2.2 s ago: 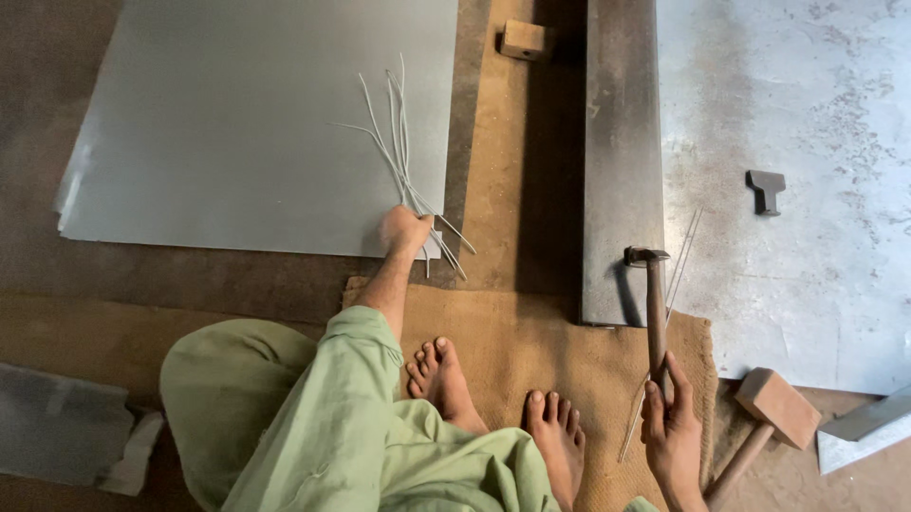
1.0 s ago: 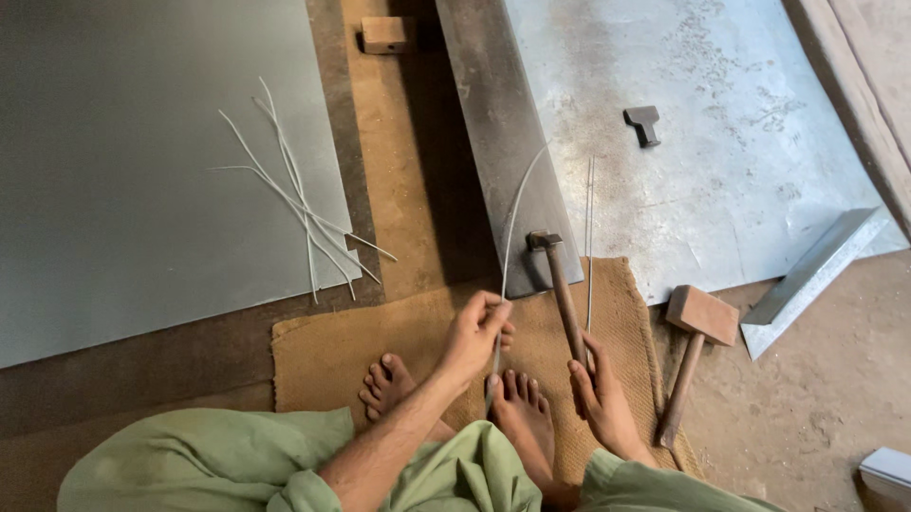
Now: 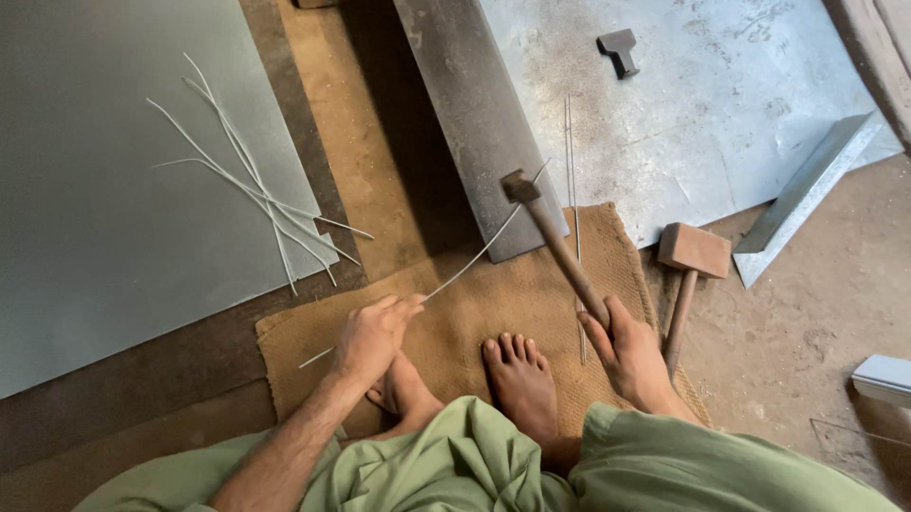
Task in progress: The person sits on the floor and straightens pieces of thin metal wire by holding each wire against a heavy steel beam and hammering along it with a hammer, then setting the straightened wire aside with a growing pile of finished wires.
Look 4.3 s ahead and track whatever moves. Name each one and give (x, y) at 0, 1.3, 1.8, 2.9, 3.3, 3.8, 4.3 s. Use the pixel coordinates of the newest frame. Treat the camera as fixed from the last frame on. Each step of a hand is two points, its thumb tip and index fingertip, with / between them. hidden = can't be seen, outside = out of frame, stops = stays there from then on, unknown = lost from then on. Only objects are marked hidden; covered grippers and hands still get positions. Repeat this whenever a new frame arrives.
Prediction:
metal hammer with wooden handle: (561, 253) (582, 248) (556, 224) (597, 239) (580, 261) (585, 271) (573, 236)
thin metal wire: (441, 287) (421, 307) (439, 288) (491, 252) (501, 237) (506, 217) (511, 225)
left hand: (416, 311)/(421, 298) (376, 343)/(383, 332) (398, 335)/(405, 331) (459, 296)/(471, 300) (473, 284)/(486, 288) (477, 275)/(489, 282) (484, 291)/(498, 297)
right hand: (584, 318)/(599, 323) (600, 308)/(614, 326) (579, 287)/(598, 292) (608, 312)/(618, 323) (595, 325)/(617, 333) (592, 339)/(607, 340) (588, 306)/(607, 314)

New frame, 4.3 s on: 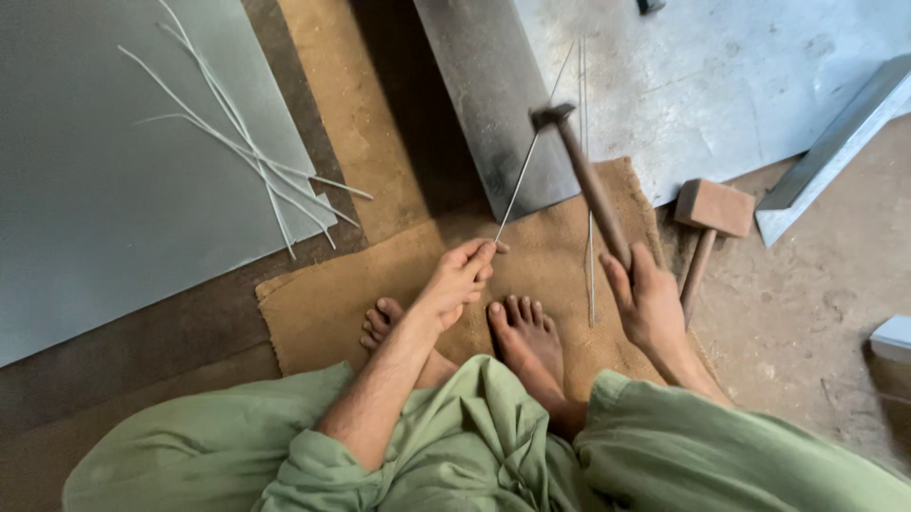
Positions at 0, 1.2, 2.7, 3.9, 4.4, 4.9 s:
metal hammer with wooden handle: (589, 185) (566, 235) (590, 101) (574, 91) (577, 98) (588, 171)
thin metal wire: (522, 174) (512, 198) (523, 213) (527, 208) (527, 219) (520, 203)
left hand: (492, 245)/(507, 251) (524, 233)/(524, 233) (536, 251)/(530, 258) (538, 261)/(534, 269) (537, 262)/(536, 265) (528, 245)/(526, 250)
right hand: (603, 259)/(622, 268) (586, 297)/(600, 305) (602, 181)/(622, 187) (595, 163)/(617, 171) (596, 179)/(622, 183) (611, 246)/(634, 252)

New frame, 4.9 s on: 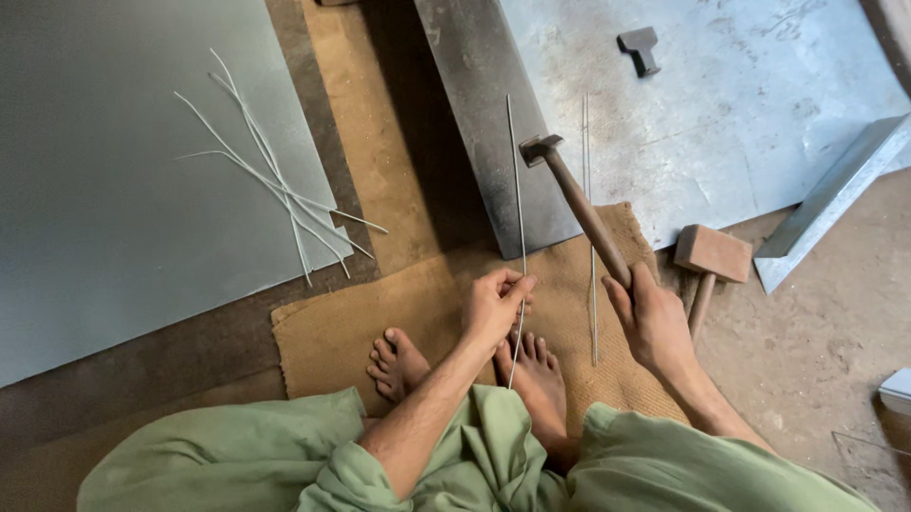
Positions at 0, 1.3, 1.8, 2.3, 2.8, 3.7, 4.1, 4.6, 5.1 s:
metal hammer with wooden handle: (585, 215) (635, 201) (590, 185) (552, 144) (585, 162) (562, 212) (567, 230) (560, 249) (610, 178)
thin metal wire: (522, 242) (592, 270) (520, 241) (520, 241) (527, 244) (521, 212) (517, 225) (516, 230) (513, 199)
left hand: (530, 281)/(527, 286) (592, 328)/(591, 312) (531, 288)/(529, 290) (530, 293)/(525, 298) (533, 292)/(530, 293) (529, 271)/(528, 272) (526, 273)/(527, 275) (546, 318)/(544, 318) (534, 281)/(532, 286)
right hand: (606, 284)/(628, 291) (586, 262)/(603, 258) (591, 252)/(595, 254) (568, 200)/(593, 216) (590, 228)/(600, 244) (586, 267)/(605, 275) (588, 288)/(605, 298) (580, 307)/(600, 313) (599, 266)/(604, 280)

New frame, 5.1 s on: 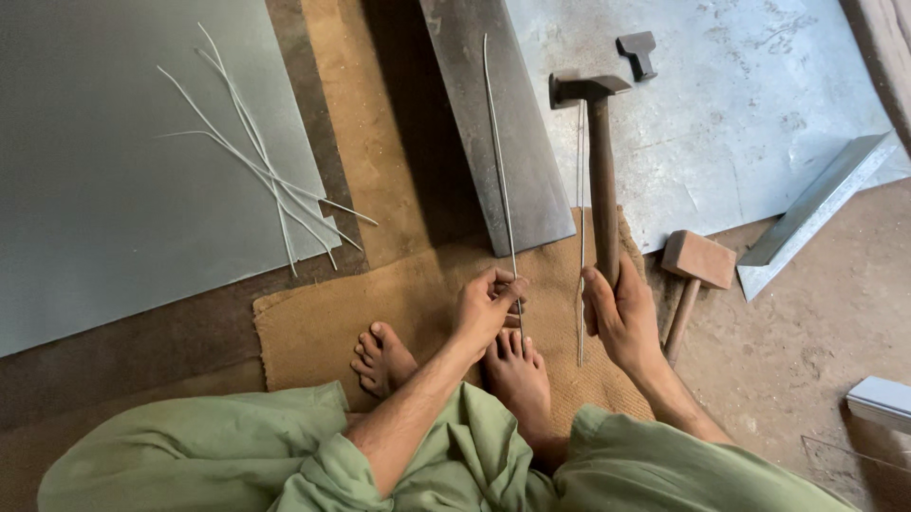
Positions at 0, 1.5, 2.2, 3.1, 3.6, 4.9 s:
metal hammer with wooden handle: (604, 185) (555, 243) (555, 206) (554, 154) (573, 132) (567, 163)
thin metal wire: (505, 199) (504, 182) (504, 229) (507, 260) (507, 259) (507, 268)
left hand: (523, 282)/(520, 287) (517, 271)/(515, 271) (513, 321)/(516, 320) (517, 350)/(521, 355) (514, 352)/(524, 352) (510, 346)/(520, 347)
right hand: (589, 272)/(593, 286) (567, 307)/(576, 319) (571, 270)/(579, 290) (566, 210)/(584, 225) (582, 195)/(591, 219) (578, 236)/(595, 246)

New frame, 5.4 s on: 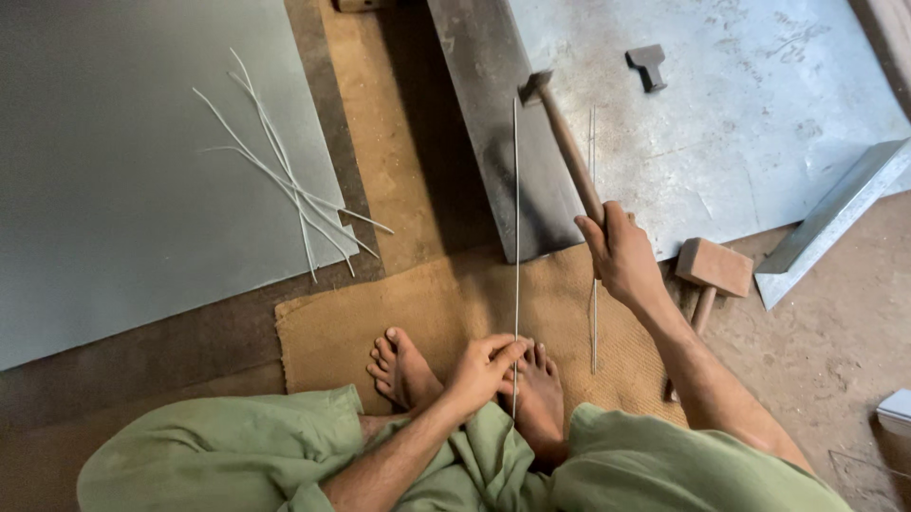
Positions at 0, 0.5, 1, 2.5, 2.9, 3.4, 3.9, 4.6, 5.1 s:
metal hammer with wooden handle: (571, 154) (565, 191) (563, 215) (557, 245) (573, 254) (566, 274) (568, 228) (570, 248) (564, 271)
thin metal wire: (517, 267) (518, 215) (515, 196) (516, 166) (515, 161) (511, 161) (519, 189) (516, 177) (518, 196)
left hand: (519, 346)/(528, 346) (524, 298)/(529, 300) (519, 278)/(517, 277) (527, 273)/(522, 271) (526, 260)/(522, 263) (520, 263)/(520, 266) (521, 282)/(520, 281) (516, 281)/(523, 278) (519, 293)/(521, 284)
right hand: (579, 219)/(597, 232) (580, 255)/(589, 272) (580, 279)/(590, 294) (575, 304)/(587, 321) (587, 318)/(592, 332) (585, 335)/(594, 346) (584, 290)/(592, 305) (585, 317)/(599, 325) (584, 332)/(597, 342)

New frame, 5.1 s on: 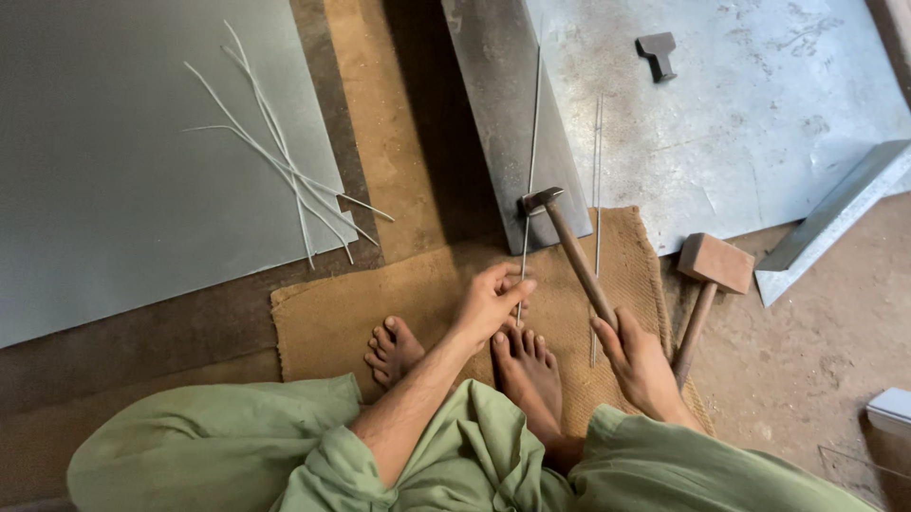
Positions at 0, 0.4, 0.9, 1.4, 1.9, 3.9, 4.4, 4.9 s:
metal hammer with wooden handle: (578, 262) (576, 260) (594, 192) (580, 149) (593, 158) hidden hidden (639, 234)
thin metal wire: (531, 182) (527, 174) (526, 228) (523, 267) (553, 274) hidden hidden (626, 221)
thin metal wire: (273, 159) (273, 159) (273, 159) (273, 159) (273, 159) hidden (479, 182) (524, 172)
left hand: (530, 285)/(532, 275) (525, 285)/(529, 274) (525, 347)/(525, 346) (519, 376)/(523, 372) (555, 360)/(557, 355) (462, 253)/(466, 238) (493, 212)/(497, 204) (496, 208)/(497, 198)
right hand: (598, 326)/(610, 337) (598, 328)/(611, 335) (604, 265)/(620, 278) (599, 207)/(620, 219) (610, 222)/(621, 240) unknown

